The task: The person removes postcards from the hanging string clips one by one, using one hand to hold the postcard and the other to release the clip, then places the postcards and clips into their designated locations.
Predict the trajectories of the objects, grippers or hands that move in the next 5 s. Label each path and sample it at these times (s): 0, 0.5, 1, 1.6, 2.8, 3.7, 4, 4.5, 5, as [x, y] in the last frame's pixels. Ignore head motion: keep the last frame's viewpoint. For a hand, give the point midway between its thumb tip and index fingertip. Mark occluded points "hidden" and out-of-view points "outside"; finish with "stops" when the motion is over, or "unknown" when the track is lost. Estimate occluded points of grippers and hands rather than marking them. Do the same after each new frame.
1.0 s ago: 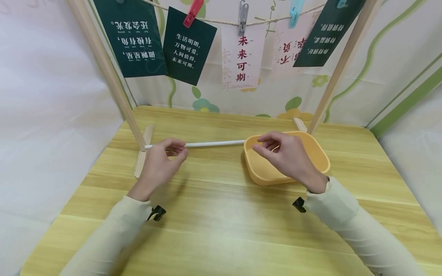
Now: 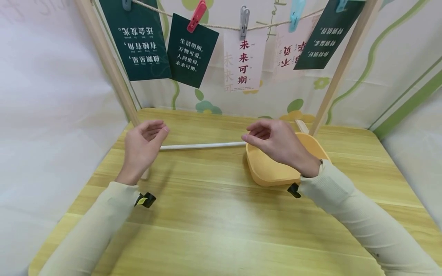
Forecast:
dark green postcard with three lines of text: [137, 40] [137, 40] [137, 40] [137, 40] [131, 40] [133, 48] stops
left hand: [164, 125] [157, 114] [149, 102] [140, 83] [120, 74] [126, 82] stops
right hand: [245, 136] [240, 126] [230, 119] [223, 107] [197, 73] [169, 31] [160, 18] [147, 1] outside

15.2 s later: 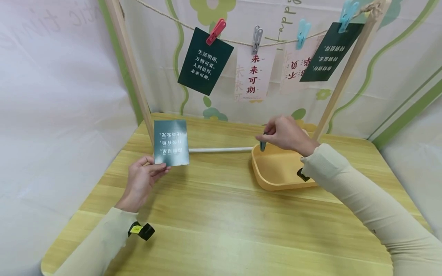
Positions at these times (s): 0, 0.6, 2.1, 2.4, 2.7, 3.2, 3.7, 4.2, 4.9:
dark green postcard with three lines of text: [171, 143] [176, 152] [176, 172] [176, 172] [175, 173] stops
dark teal clothespin: [263, 143] [264, 153] [261, 161] [261, 163] [261, 166] stops
left hand: [158, 166] [163, 175] [167, 191] [162, 194] [160, 195] [159, 194] [159, 195] [158, 193] [161, 192]
right hand: [262, 139] [264, 151] [262, 154] [261, 154] [259, 157] [260, 160] [259, 161] [261, 160] [264, 154]

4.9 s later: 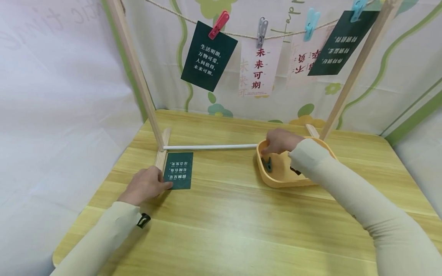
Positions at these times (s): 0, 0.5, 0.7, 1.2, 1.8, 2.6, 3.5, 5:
left hand: [165, 189] [172, 179] [174, 175] [175, 163] [175, 155] [175, 138] [180, 104] [181, 72]
right hand: [269, 152] [271, 152] [270, 152] [266, 139] [262, 130] [256, 117] [245, 86] [235, 64]

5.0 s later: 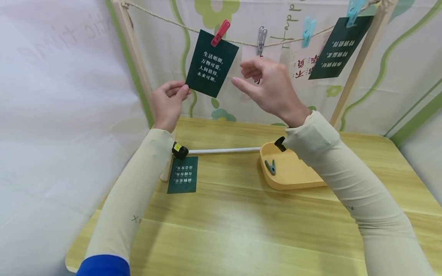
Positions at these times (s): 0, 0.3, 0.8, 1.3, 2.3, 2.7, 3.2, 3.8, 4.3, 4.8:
red clothespin: [220, 33] [220, 33] [220, 33] [220, 33] [221, 27] [221, 25] [220, 22] [220, 23] [225, 14] [223, 18]
right hand: [236, 73] [233, 62] [233, 45] [232, 31] [223, 14] [220, 10] [221, 4] [224, 4] outside outside

